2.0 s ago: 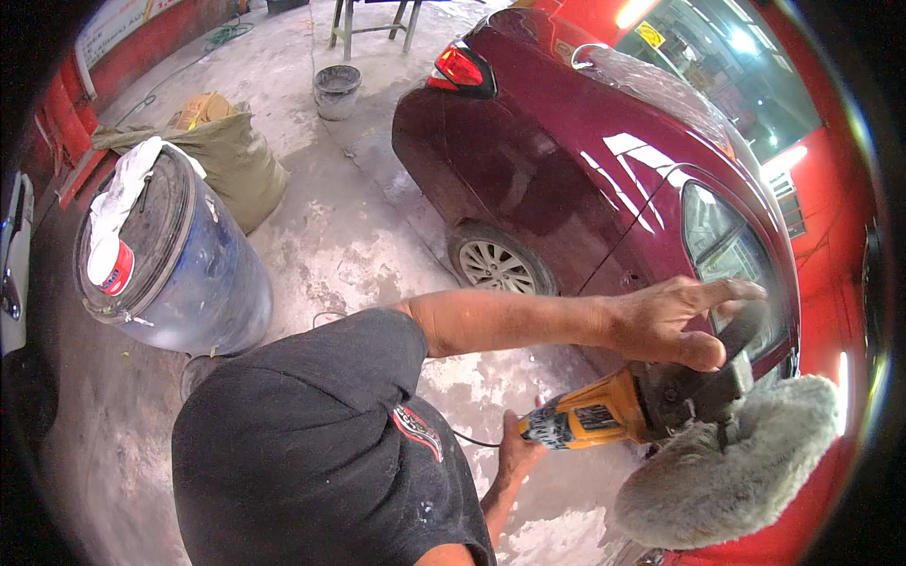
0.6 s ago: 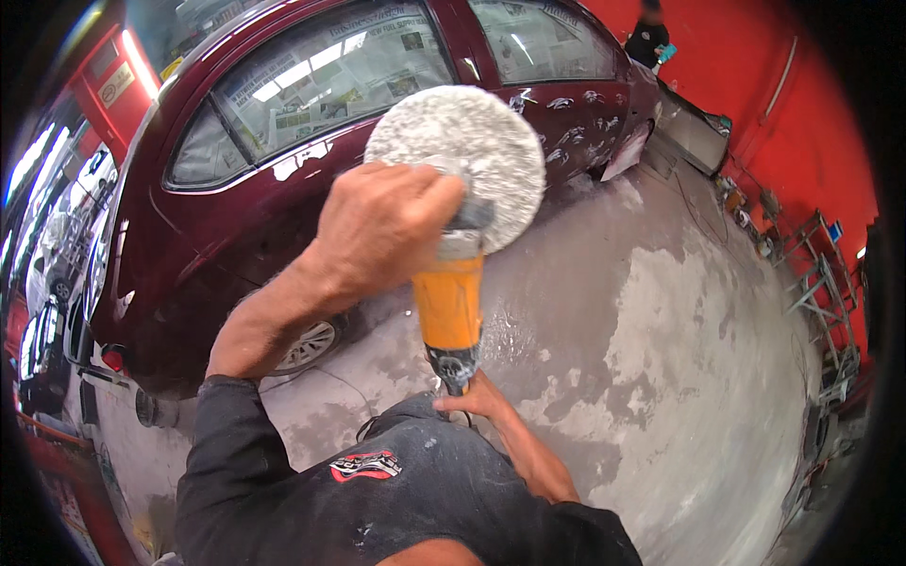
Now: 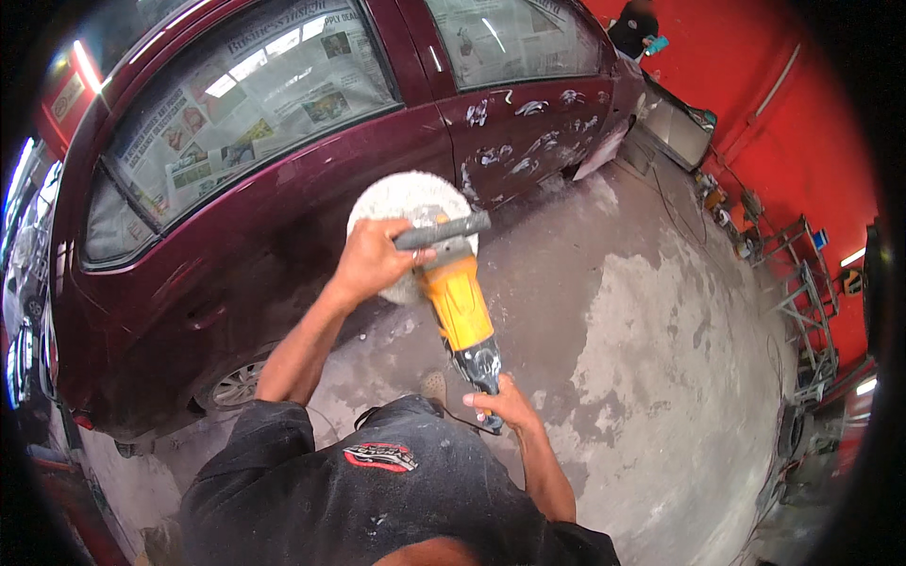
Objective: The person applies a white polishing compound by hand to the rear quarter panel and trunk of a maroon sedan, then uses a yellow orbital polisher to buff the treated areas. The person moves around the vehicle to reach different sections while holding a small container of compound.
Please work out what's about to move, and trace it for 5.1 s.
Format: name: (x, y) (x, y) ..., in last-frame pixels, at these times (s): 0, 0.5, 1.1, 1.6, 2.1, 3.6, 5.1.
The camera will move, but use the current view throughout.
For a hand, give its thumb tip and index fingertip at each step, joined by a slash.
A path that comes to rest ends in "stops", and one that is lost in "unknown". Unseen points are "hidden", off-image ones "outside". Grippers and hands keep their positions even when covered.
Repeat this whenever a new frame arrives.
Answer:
yellow electric polisher with white wool pad: (444, 266) (471, 206) (486, 179) (482, 185) (531, 162) (560, 145) (562, 143)
left hand: (429, 256)/(414, 246) (469, 177)/(450, 170) (472, 148)/(466, 147) (478, 153)/(470, 151) (535, 128)/(528, 123) (560, 116)/(552, 112) (559, 114)/(551, 111)
right hand: (464, 405)/(471, 390) (477, 317)/(497, 270) (499, 272)/(513, 230) (485, 275)/(500, 248) (533, 242)/(545, 228) (552, 216)/(562, 210) (552, 215)/(564, 210)

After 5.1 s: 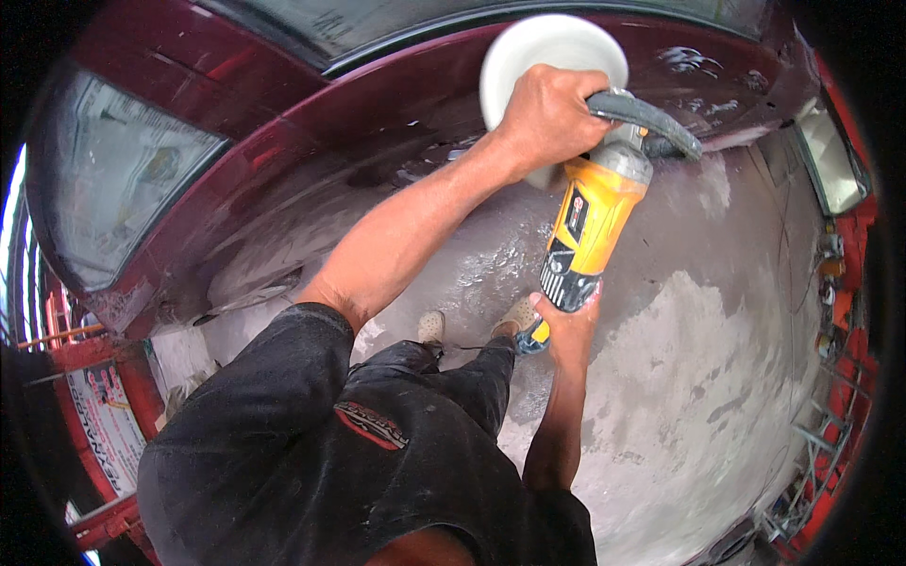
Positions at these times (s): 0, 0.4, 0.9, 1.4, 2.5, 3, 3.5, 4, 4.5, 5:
yellow electric polisher with white wool pad: (609, 173) (446, 226) (475, 226) (615, 166) (322, 286) (421, 249) (575, 201) (549, 213) (413, 252) (612, 168)
left hand: (613, 114)/(595, 102) (392, 184)/(365, 186) (438, 176)/(411, 172) (620, 110)/(603, 100) (252, 296)/(239, 305) (379, 237)/(357, 246) (587, 157)/(584, 148) (549, 178)/(546, 164) (384, 225)/(359, 230) (621, 120)/(614, 109)
right hand: (529, 296)/(577, 273) (428, 346)/(479, 303) (449, 343)/(494, 302) (540, 287)/(588, 264) (374, 361)/(394, 307) (413, 349)/(451, 306) (506, 303)/(542, 280) (486, 316)/(525, 290) (409, 356)/(446, 312) (534, 280)/(575, 258)

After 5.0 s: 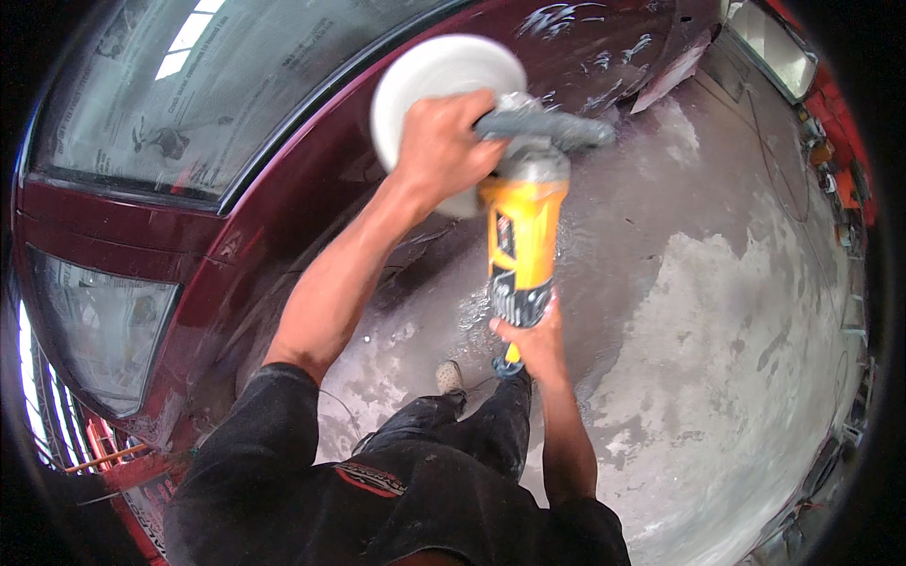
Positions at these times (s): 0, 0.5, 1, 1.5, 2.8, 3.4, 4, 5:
yellow electric polisher with white wool pad: (525, 181) (489, 202) (356, 313) (534, 152) (359, 311) (529, 147) (401, 260) (509, 155)
left hand: (500, 131)/(486, 124) (443, 165)/(420, 162) (282, 306)/(266, 328) (504, 106)/(489, 98) (290, 303)/(272, 323) (491, 100)/(480, 92) (318, 239)/(295, 259) (471, 100)/(456, 93)
right hand: (495, 322)/(535, 283) (473, 342)/(523, 297) (404, 405)/(427, 348) (506, 302)/(548, 260) (402, 406)/(429, 354) (506, 296)/(548, 254) (431, 383)/(478, 330) (497, 312)/(531, 272)

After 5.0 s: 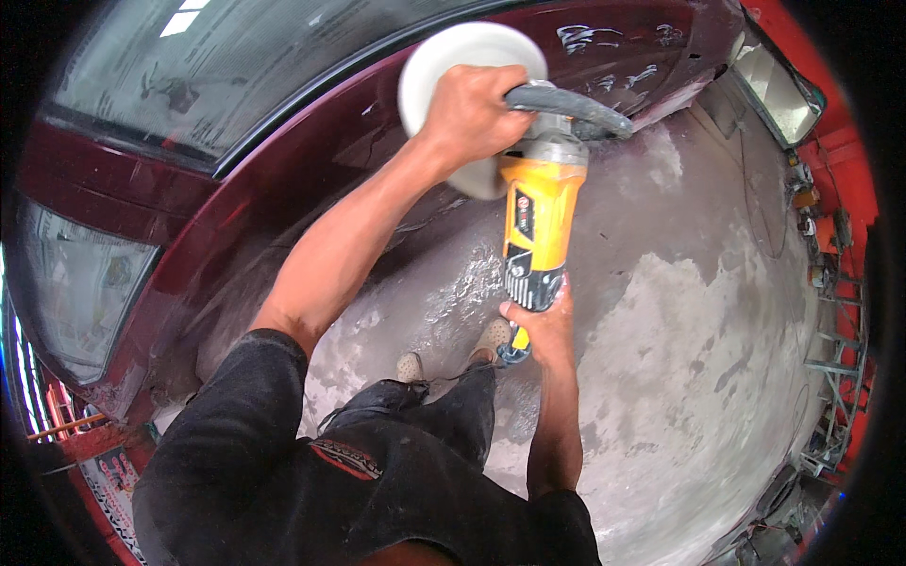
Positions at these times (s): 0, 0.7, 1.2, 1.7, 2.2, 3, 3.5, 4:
yellow electric polisher with white wool pad: (544, 163) (573, 143) (510, 200) (480, 144) (279, 3) (358, 147) (287, 124) (326, 135)
left hand: (528, 108)/(516, 99) (559, 94)/(552, 84) (487, 134)/(456, 152) (437, 55)/(387, 93) unknown
right hand: (504, 304)/(535, 269) (534, 287)/(565, 251) (506, 331)/(534, 288) (485, 308)/(518, 240) (312, 243)/(356, 156) (325, 310)/(366, 246) (246, 274)/(295, 215) (255, 266)/(305, 223)

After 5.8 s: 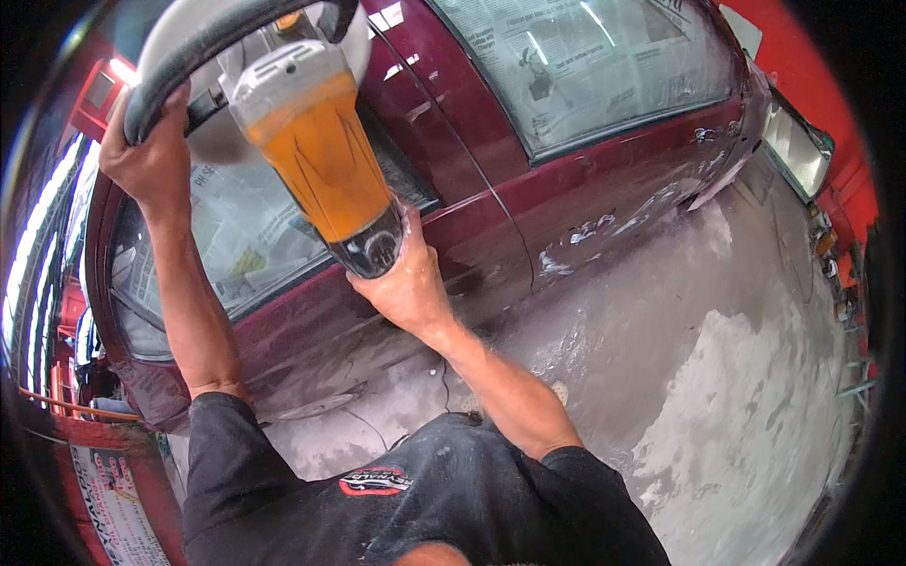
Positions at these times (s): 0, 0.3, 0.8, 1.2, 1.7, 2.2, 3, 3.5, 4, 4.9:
yellow electric polisher with white wool pad: (297, 106) (376, 225) (425, 285) (430, 261) (275, 110) (308, 63) (416, 168) (489, 246) (338, 55) (483, 264)
left hand: (187, 84)/(166, 78) (291, 170)/(269, 195) (416, 262)/(384, 290) (406, 255)/(377, 267) (169, 93)/(157, 98) (196, 19)/(193, 20) (327, 101)/(309, 98) (443, 208)/(431, 203) (230, 1)/outside (468, 247)/(454, 238)
right hand: (351, 269)/(391, 194) (375, 331)/(413, 277) (380, 357)/(416, 324) (378, 350)/(418, 316) (338, 273)/(373, 203) (357, 245)/(396, 173) (422, 317)/(459, 266) (467, 369)/(501, 328) (386, 259)/(430, 183) (428, 364)/(460, 332)

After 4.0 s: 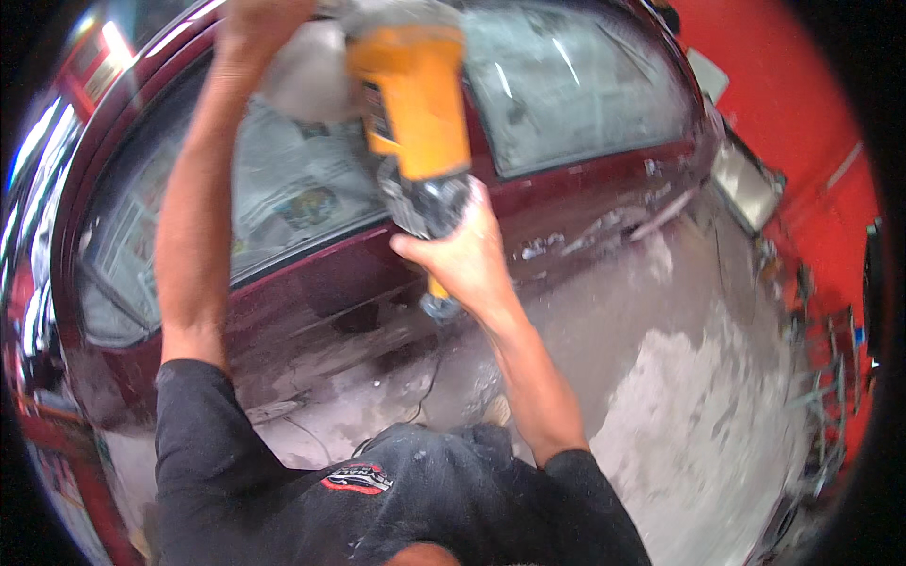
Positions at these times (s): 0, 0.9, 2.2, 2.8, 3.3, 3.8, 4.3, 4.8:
yellow electric polisher with white wool pad: (403, 54) (466, 263) (469, 291) (418, 296) (385, 289) (434, 264) (453, 258) (442, 164)
left hand: outside (464, 242)/(458, 230) (475, 274)/(468, 272) (424, 274)/(417, 273) (407, 272)/(385, 289) (472, 245)/(452, 253) (457, 257)/(462, 246) (403, 107)/(382, 110)
right hand: (398, 241)/(443, 181) (400, 362)/(429, 333) (409, 372)/(443, 348) (368, 380)/(403, 345) (311, 362)/(349, 327) (341, 335)/(382, 308) (355, 336)/(385, 313) (390, 303)/(428, 264)

